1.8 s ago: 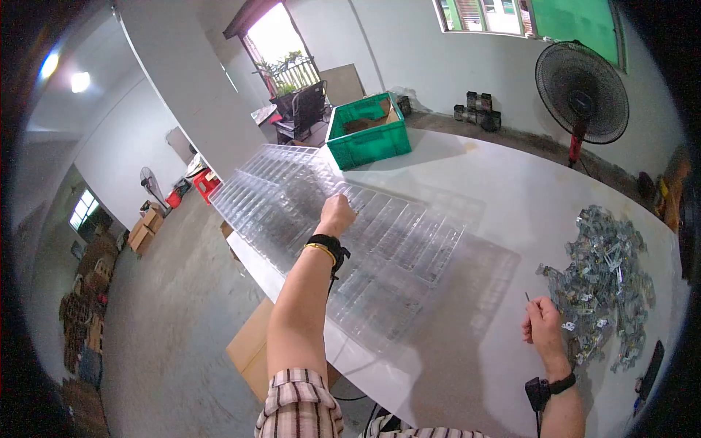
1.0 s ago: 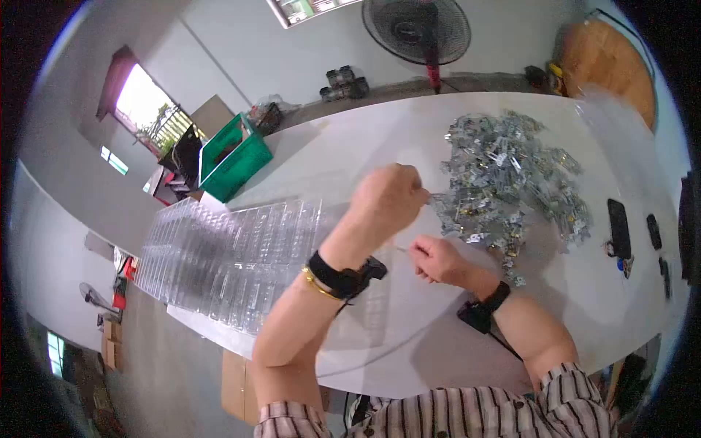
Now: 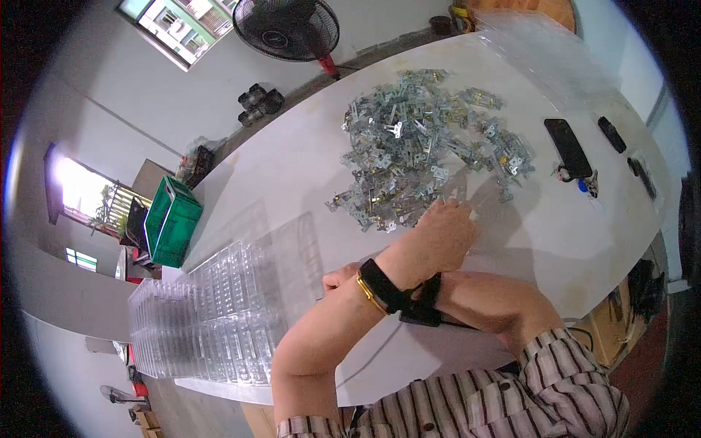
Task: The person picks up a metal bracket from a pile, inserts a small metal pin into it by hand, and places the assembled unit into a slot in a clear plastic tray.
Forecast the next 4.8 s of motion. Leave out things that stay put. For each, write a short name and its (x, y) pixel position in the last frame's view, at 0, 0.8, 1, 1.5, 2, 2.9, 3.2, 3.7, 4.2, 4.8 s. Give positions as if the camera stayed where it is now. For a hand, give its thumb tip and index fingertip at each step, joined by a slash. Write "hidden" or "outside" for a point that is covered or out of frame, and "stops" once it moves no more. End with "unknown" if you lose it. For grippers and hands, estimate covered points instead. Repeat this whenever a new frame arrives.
small thin metal pin: (320, 299) hidden hidden hidden hidden (325, 235) (325, 229) (323, 237) stops
metal bracket with brass fitting: hidden hidden (393, 177) (305, 200) (313, 235) (322, 230) (317, 235) (319, 238) (317, 244) (327, 247)
left hand: (455, 248)/(461, 236) (441, 198)/(449, 192) (399, 168)/(404, 166) (282, 211)/(291, 207) (296, 245)/(302, 247) (320, 233)/(330, 237) (314, 237)/(323, 240) (315, 240)/(322, 242) (313, 239)/(320, 247) (322, 243)/(325, 251)
right hand: (367, 302)/(367, 301) (358, 300)/(361, 301) (341, 300)/(350, 302) (339, 304)/(338, 304) (339, 305)/(349, 306) (332, 232)/(336, 244) (330, 230)/(334, 239) (329, 239)/(332, 243) (326, 243)/(327, 231) (328, 241)/(333, 244)

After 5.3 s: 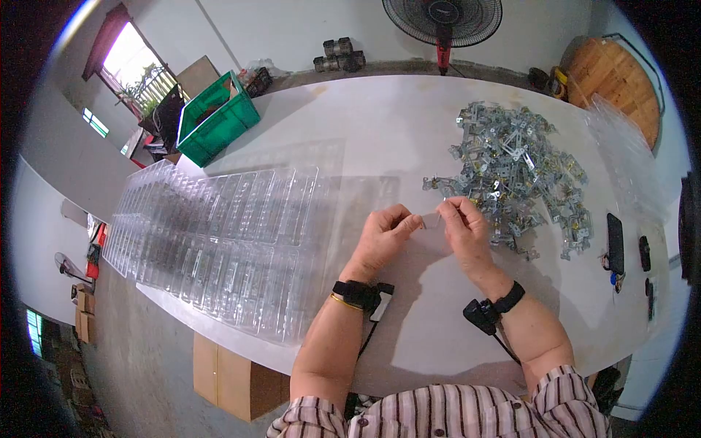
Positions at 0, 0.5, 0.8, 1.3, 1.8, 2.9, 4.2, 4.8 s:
small thin metal pin: (432, 212) (424, 213) (423, 212) (422, 211) (427, 213) (442, 200) (424, 212) (425, 212)
metal bracket with brass fitting: (419, 223) (407, 210) (408, 211) (414, 219) (425, 233) (418, 202) (411, 210) (413, 212)
left hand: (420, 217)/(415, 228) (399, 200)/(402, 217) (399, 200)/(401, 216) (412, 210)/(410, 223) (422, 222)/(416, 236) (395, 200)/(411, 193) (408, 211)/(414, 204) (411, 215)/(417, 207)
right hand: (443, 205)/(441, 212) (428, 218)/(427, 224) (427, 218)/(425, 221) (434, 214)/(425, 215) (430, 215)/(428, 223) (455, 194)/(447, 198) (429, 218)/(430, 219) (429, 220)/(432, 220)

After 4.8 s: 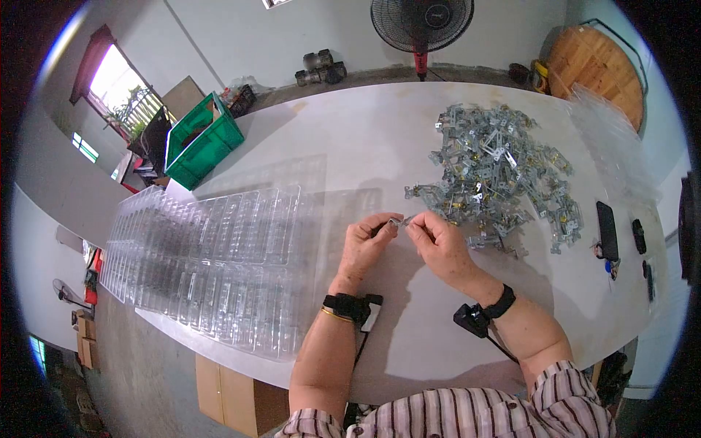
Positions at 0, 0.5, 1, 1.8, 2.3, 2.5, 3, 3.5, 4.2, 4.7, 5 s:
small thin metal pin: (406, 221) (406, 224) (421, 226) (409, 217) (409, 216) (408, 217) (412, 219) (416, 211) (427, 198) (411, 220) (409, 226)
metal bracket with brass fitting: (395, 222) (401, 225) (413, 233) (392, 218) (402, 225) (416, 227) (421, 238) (412, 221) (416, 224) (406, 207) (409, 212)
left hand: (394, 225)/(399, 217) (399, 226)/(403, 222) (412, 234)/(417, 234) (383, 214)/(395, 216) (397, 223)/(406, 222) (406, 229)/(412, 228) (417, 241)/(418, 238) (409, 226)/(409, 217) (405, 231)/(418, 221) (400, 225)/(402, 203) (405, 228)/(406, 207)
right hand: (411, 229)/(414, 229) (413, 226)/(412, 225) (423, 215)/(424, 215) (416, 221)/(420, 223) (422, 222)/(423, 219) (424, 222)/(418, 222) (417, 224)/(419, 218) (421, 215)/(422, 215) (433, 200)/(434, 202) (420, 223)/(425, 223) (416, 231)/(421, 231)

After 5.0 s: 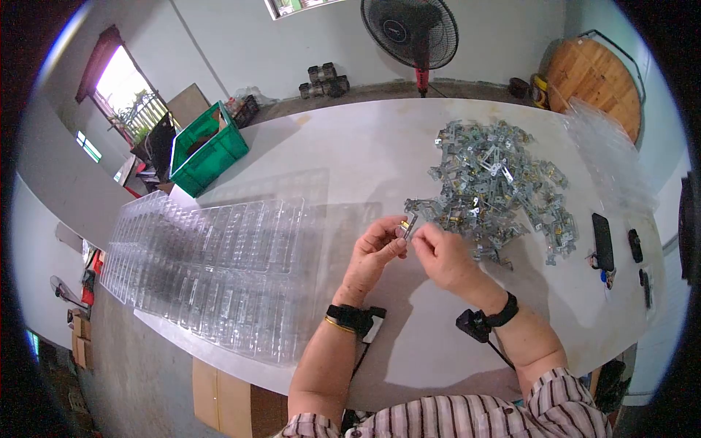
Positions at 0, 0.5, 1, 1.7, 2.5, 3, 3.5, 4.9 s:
small thin metal pin: (409, 239) (399, 246) (396, 250) (397, 249) (396, 247) (396, 245) (398, 245) (393, 254)
metal bracket with brass fitting: (409, 224) (379, 220) (374, 224) (373, 223) (374, 231) (376, 235) (284, 242) hidden
left hand: (404, 240)/(406, 220) (377, 225)/(379, 218) (379, 227)/(373, 225) (371, 226)/(363, 229) (374, 234)/(365, 240) (373, 241)/(361, 242) (286, 247)/(274, 254) (384, 268)/(381, 258)
right hand: (415, 243)/(419, 244) (409, 248)/(411, 249) (405, 254)/(407, 260) (407, 251)/(408, 257) (405, 252)/(408, 256) (403, 250)/(407, 252) (405, 249)/(409, 257) (400, 257)/(403, 265)

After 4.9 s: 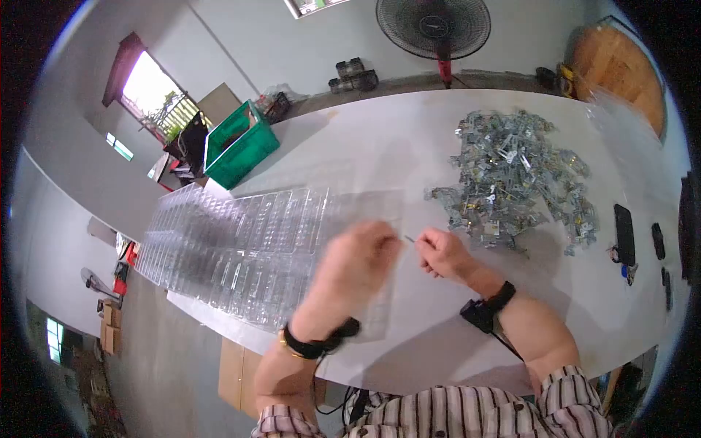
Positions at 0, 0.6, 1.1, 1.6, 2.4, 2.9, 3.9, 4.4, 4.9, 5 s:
left hand: (393, 247)/(391, 238) (576, 392)/(581, 355) (484, 401)/(481, 399) (489, 423)/(495, 412) (511, 420)/(498, 418) (507, 423)/(512, 405) (486, 361)/(480, 337) (485, 210)/(479, 205) (494, 219)/(501, 213) (492, 217)/(500, 216)
right hand: (417, 241)/(419, 250) (415, 245)/(418, 254) (413, 248)/(415, 255) (414, 246)/(417, 255) (413, 247)/(417, 255) (414, 247)/(417, 255) (414, 245)/(417, 248) (420, 269)/(412, 262) (419, 259)/(410, 249) (427, 258)/(423, 242)

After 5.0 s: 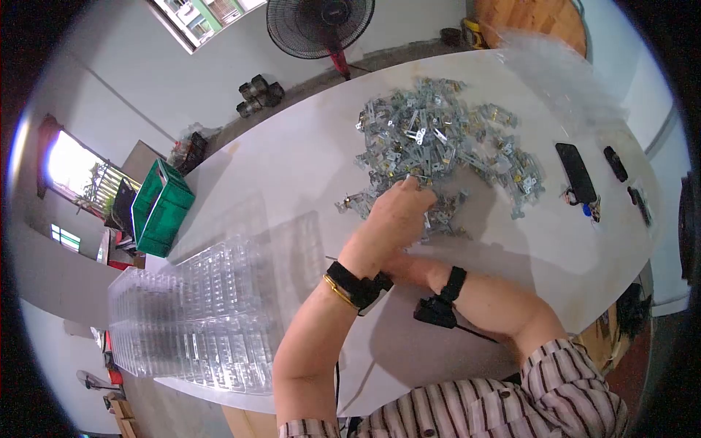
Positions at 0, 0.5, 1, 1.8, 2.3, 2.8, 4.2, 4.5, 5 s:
small thin metal pin: (331, 258) (332, 261) (332, 264) (344, 250) (336, 249) (333, 235) (345, 227) (353, 231) (343, 221)
metal bracket with brass fitting: hidden (413, 192) (413, 204) (323, 219) (304, 226) (320, 220) (348, 232) (357, 237) (325, 223)
left hand: (415, 212)/(424, 207) (422, 224)/(422, 219) (423, 236)/(420, 234) (316, 225)/(321, 222) (296, 224)/(304, 224) (311, 223)/(320, 222) (341, 235)/(344, 231) (346, 237)/(349, 234) (315, 226)/(321, 227)
right hand: (358, 277)/(348, 262) (347, 271)/(346, 267) (348, 274)/(346, 271) (342, 253)/(347, 258) (343, 254)/(347, 259) (340, 243)/(343, 248) (350, 232)/(357, 234) (354, 220)/(361, 219) (348, 225)/(354, 230)

